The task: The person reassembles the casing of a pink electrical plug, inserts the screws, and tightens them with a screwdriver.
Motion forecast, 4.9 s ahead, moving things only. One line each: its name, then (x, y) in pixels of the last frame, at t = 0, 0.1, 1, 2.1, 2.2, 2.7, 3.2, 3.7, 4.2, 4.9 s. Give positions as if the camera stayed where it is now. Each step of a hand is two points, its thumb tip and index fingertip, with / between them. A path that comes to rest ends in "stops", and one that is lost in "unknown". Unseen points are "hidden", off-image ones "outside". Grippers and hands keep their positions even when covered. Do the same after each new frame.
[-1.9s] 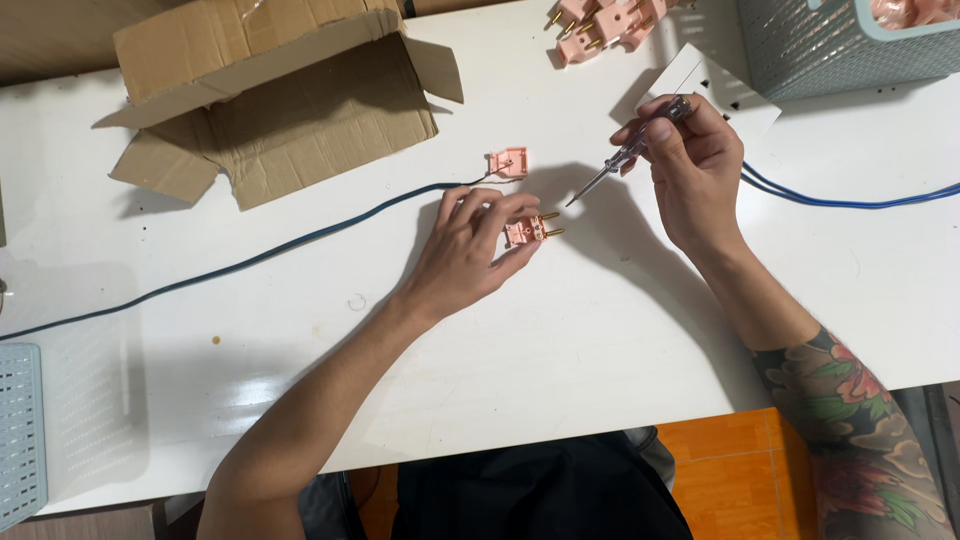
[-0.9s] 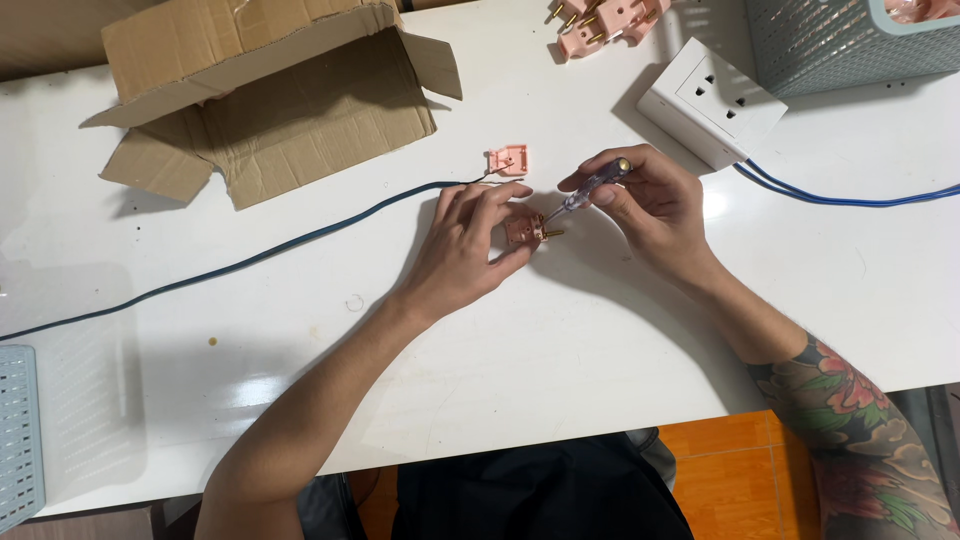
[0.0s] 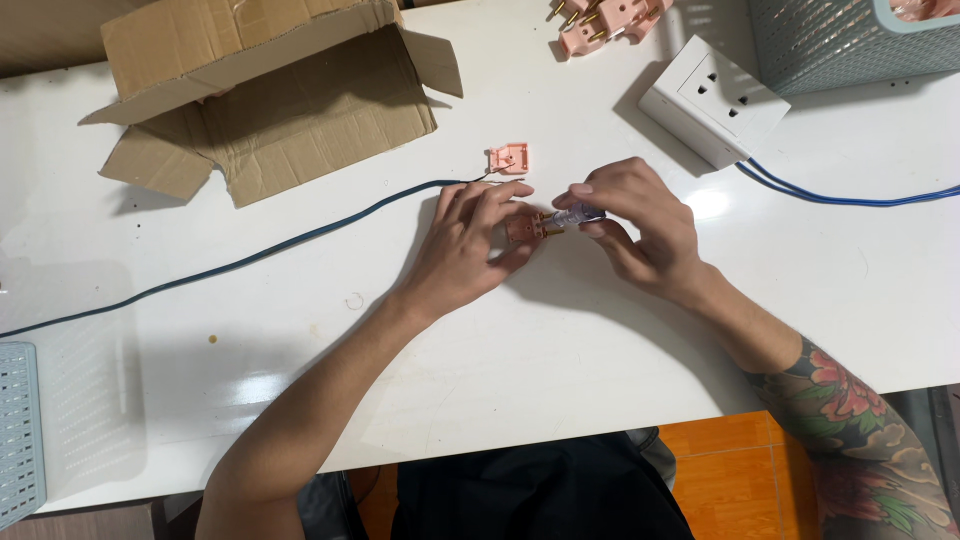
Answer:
right hand: (581, 224)/(570, 189) (575, 223)/(573, 197) (585, 212)/(571, 191) (583, 225)/(571, 196) (579, 226)/(566, 205) (577, 227)/(570, 202) (580, 225)/(568, 208) (579, 226)/(571, 209) (580, 229)/(574, 211) (573, 235)/(584, 207)

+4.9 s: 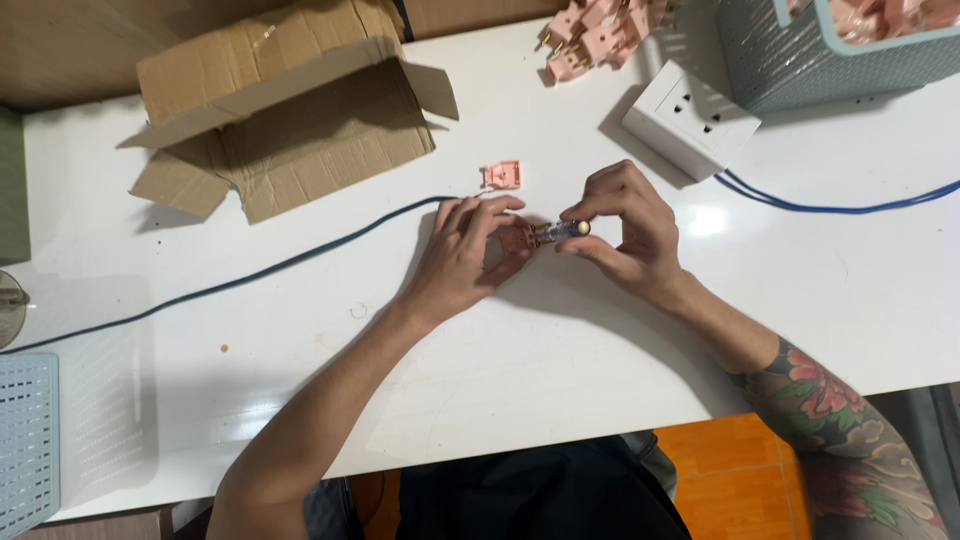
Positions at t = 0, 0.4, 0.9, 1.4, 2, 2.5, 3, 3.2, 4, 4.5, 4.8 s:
clear-handled tester screwdriver: (559, 231) (584, 133) (564, 136) (536, 132) stops
pink plug cover: (502, 174) (502, 174) (502, 174) (502, 174) (520, 173) (526, 178) (534, 177) (532, 173) (519, 228) stops
left hand: (532, 257)/(522, 210) (533, 256)/(520, 209) (473, 207)/(458, 179) (482, 215)/(473, 178) (520, 260)/(506, 224) (507, 246)/(510, 214) (507, 246)/(508, 214) (506, 247)/(507, 215) (503, 248)/(501, 199) stops
right hand: (559, 241)/(569, 215) (626, 144)/(641, 139) (588, 159)/(588, 134) (519, 186)/(510, 149) (521, 193)/(526, 182) (520, 200)/(523, 178) (553, 181)/(542, 167) (546, 180)/(539, 160) (532, 242)/(527, 216) (533, 249)/(524, 227) (534, 248)/(524, 228)

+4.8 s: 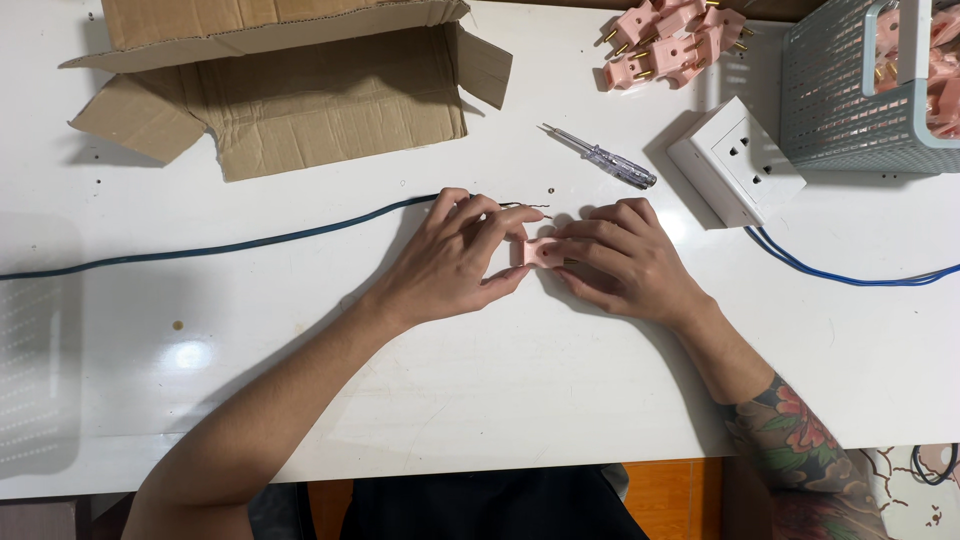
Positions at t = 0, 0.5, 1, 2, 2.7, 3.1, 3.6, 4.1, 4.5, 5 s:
left hand: (522, 264)/(536, 219) (526, 265)/(538, 224) (525, 257)/(532, 242) (532, 274)/(545, 233) (506, 253)/(528, 218) (498, 249)/(524, 217) (532, 282)/(553, 234) (526, 268)/(547, 237) stops
right hand: (556, 271)/(551, 248) (555, 274)/(548, 251) (590, 222)/(589, 201) (572, 193)/(576, 186) (540, 258)/(546, 245) (565, 252)/(561, 244) (550, 272)/(551, 255) stops

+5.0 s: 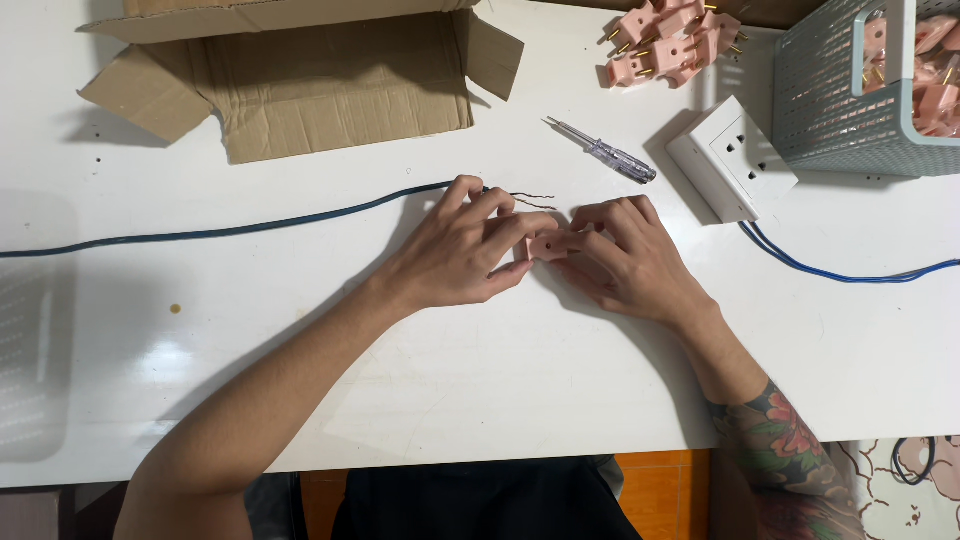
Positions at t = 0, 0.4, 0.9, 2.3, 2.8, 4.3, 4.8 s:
pink plug body with brass pins: (547, 247) (547, 247) (553, 247) (562, 251) (574, 238) (572, 224) (560, 226)
pink plug cover: (546, 245) (545, 244) (550, 245) (561, 249) (573, 236) (568, 224) (556, 226)
left hand: (531, 255)/(549, 229) (535, 259)/(549, 211) (518, 222)/(532, 200) (557, 265)/(538, 224) (558, 250)/(536, 204) (560, 229)/(571, 212) (564, 252)/(560, 217)
right hand: (559, 260)/(557, 241) (553, 266)/(557, 226) (562, 262)/(566, 221) (565, 263)/(579, 254) (583, 241)/(590, 237) (583, 245)/(583, 240) (574, 248)/(577, 241)

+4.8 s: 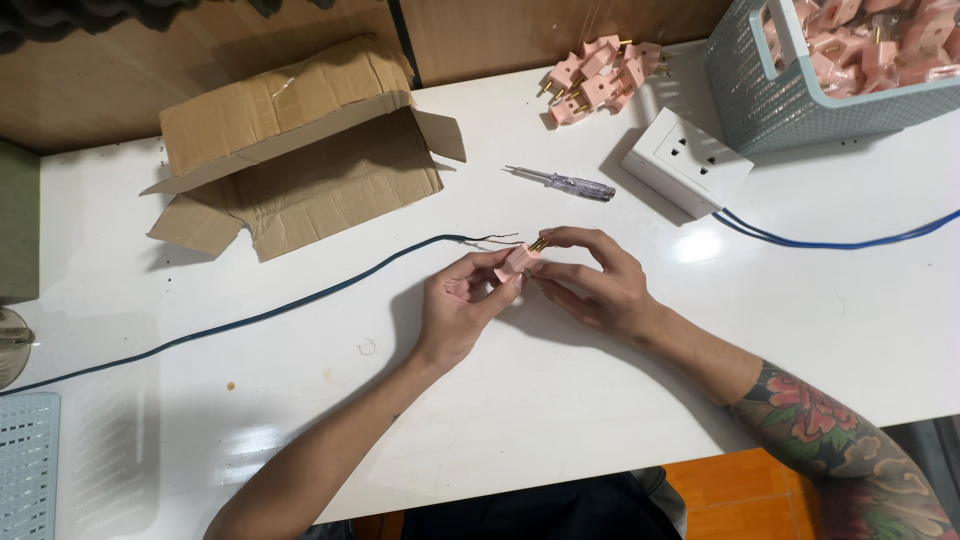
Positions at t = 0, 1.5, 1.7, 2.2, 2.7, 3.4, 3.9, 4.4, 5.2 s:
clear-handled tester screwdriver: (564, 183) (564, 181) (562, 182) (546, 244) (544, 254) (541, 260) (541, 257) (536, 254) (532, 269)
pink plug body with brass pins: (521, 260) (496, 233) (487, 233) (465, 223) stops
pink plug cover: (518, 261) (493, 236) (486, 235) (466, 226) stops
left hand: (529, 282)/(520, 252) (495, 254)/(495, 235) (490, 254)/(487, 237) (473, 242)/(465, 228) stops
right hand: (541, 276)/(537, 270) (584, 196)/(592, 170) (586, 199)/(590, 185) (566, 256)/(564, 252) (570, 257)/(555, 266) (581, 273)/(550, 273) (557, 272)/(551, 258) (555, 270)/(548, 246) (551, 278)/(541, 262)

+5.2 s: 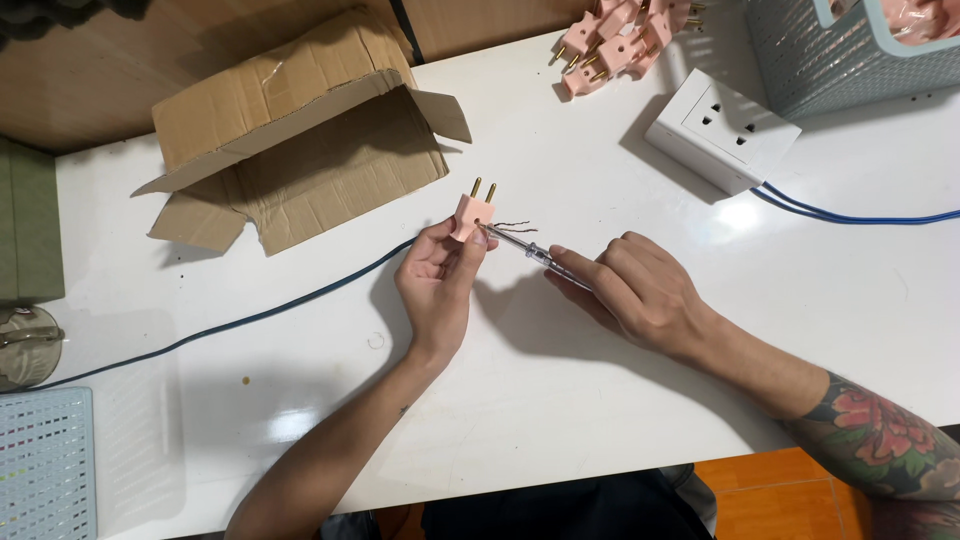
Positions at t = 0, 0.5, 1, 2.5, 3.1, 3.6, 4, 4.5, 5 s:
right hand: (564, 268)/(553, 252) (566, 259)/(561, 243) (564, 268)/(571, 249) (564, 257)/(563, 233) (559, 255)/(562, 239) (563, 260)/(565, 240) (564, 255)/(563, 238) (564, 254)/(564, 236) (559, 258)/(571, 240)

